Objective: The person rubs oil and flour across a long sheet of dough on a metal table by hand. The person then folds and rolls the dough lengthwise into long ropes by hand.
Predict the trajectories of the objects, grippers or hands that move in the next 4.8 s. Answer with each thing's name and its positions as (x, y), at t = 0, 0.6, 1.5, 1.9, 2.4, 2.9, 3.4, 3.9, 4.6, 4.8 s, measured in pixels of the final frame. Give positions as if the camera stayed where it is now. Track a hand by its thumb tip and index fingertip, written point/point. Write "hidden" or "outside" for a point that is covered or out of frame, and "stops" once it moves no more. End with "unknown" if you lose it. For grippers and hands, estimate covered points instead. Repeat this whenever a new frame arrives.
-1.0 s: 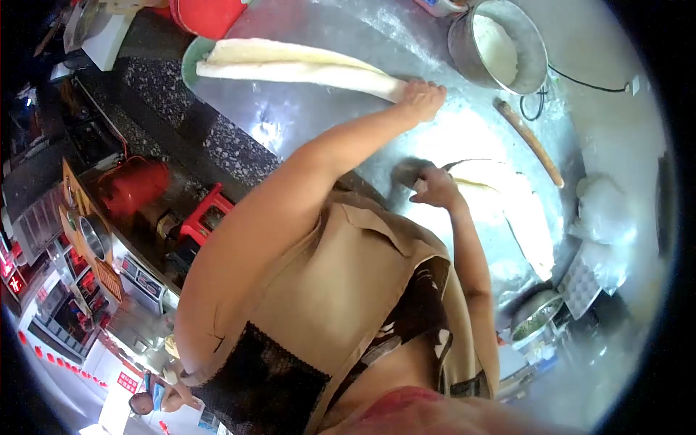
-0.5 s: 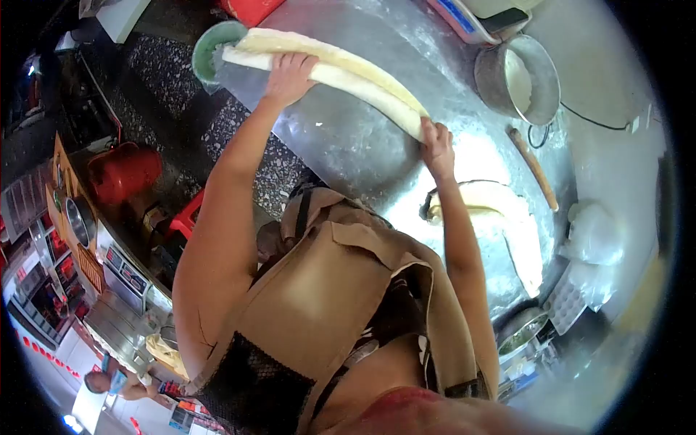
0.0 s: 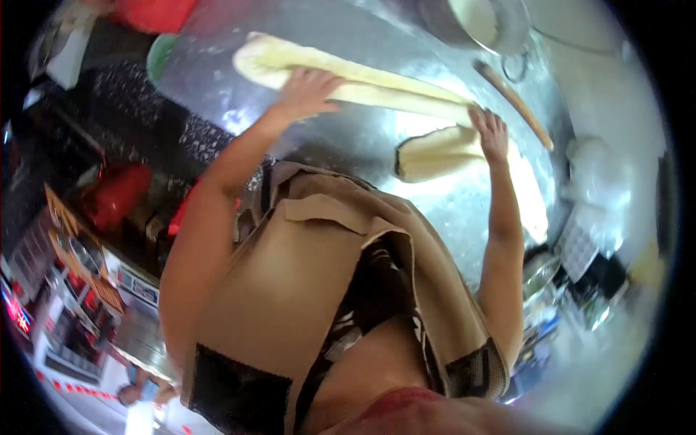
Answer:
shorter rolled dough rope: (359, 85) (342, 83) (343, 64) (332, 54) (301, 57) (322, 6) (290, 7) stops
longer folded dough sheet: (511, 163) (511, 163) (511, 163) (511, 163) (511, 163) (511, 163) (507, 174) (479, 174) (443, 161) (446, 163)
left hand: (336, 105)/(336, 75) (243, 91)/(237, 75) (278, 62)/(276, 39) (249, 40)/(243, 28) (336, 73)/(344, 43) (308, 12)/outside (415, 201)/(442, 188) (347, 121)/(364, 114) (338, 118)/(341, 94) (350, 109)/(344, 89)
right hand: (483, 126)/(473, 110) (414, 107)/(429, 97) (386, 76)/(402, 55) (397, 76)/(412, 51) (364, 77)/(370, 53) (413, 58)/(418, 48) (459, 175)/(478, 161) (452, 162)/(464, 158) (368, 137)/(388, 126) (334, 147)/(353, 128)

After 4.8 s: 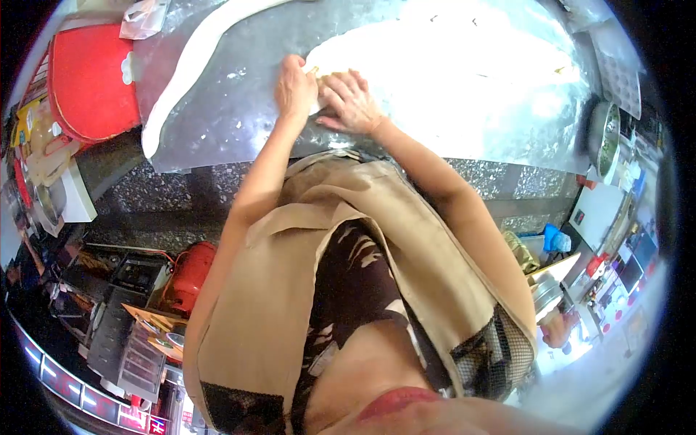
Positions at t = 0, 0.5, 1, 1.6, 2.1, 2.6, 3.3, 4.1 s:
longer folded dough sheet: (433, 52) (409, 52) (410, 51) (429, 46) (439, 37) (465, 31) (466, 28) (447, 16)
left hand: (314, 71)/(296, 60) (259, 80)/(247, 78) (273, 94)/(263, 84) (294, 59)/(288, 51) (286, 40)/(279, 33) (457, 36)/(452, 13) (515, 53)/(523, 36) (526, 42)/(513, 24)
right hand: (324, 113)/(327, 84) (282, 108)/(286, 91) (274, 101)/(271, 84) (354, 55)/(367, 47) (454, 48)/(471, 39) (524, 38)/(528, 29) (550, 58)/(556, 50) (551, 49)/(557, 44)

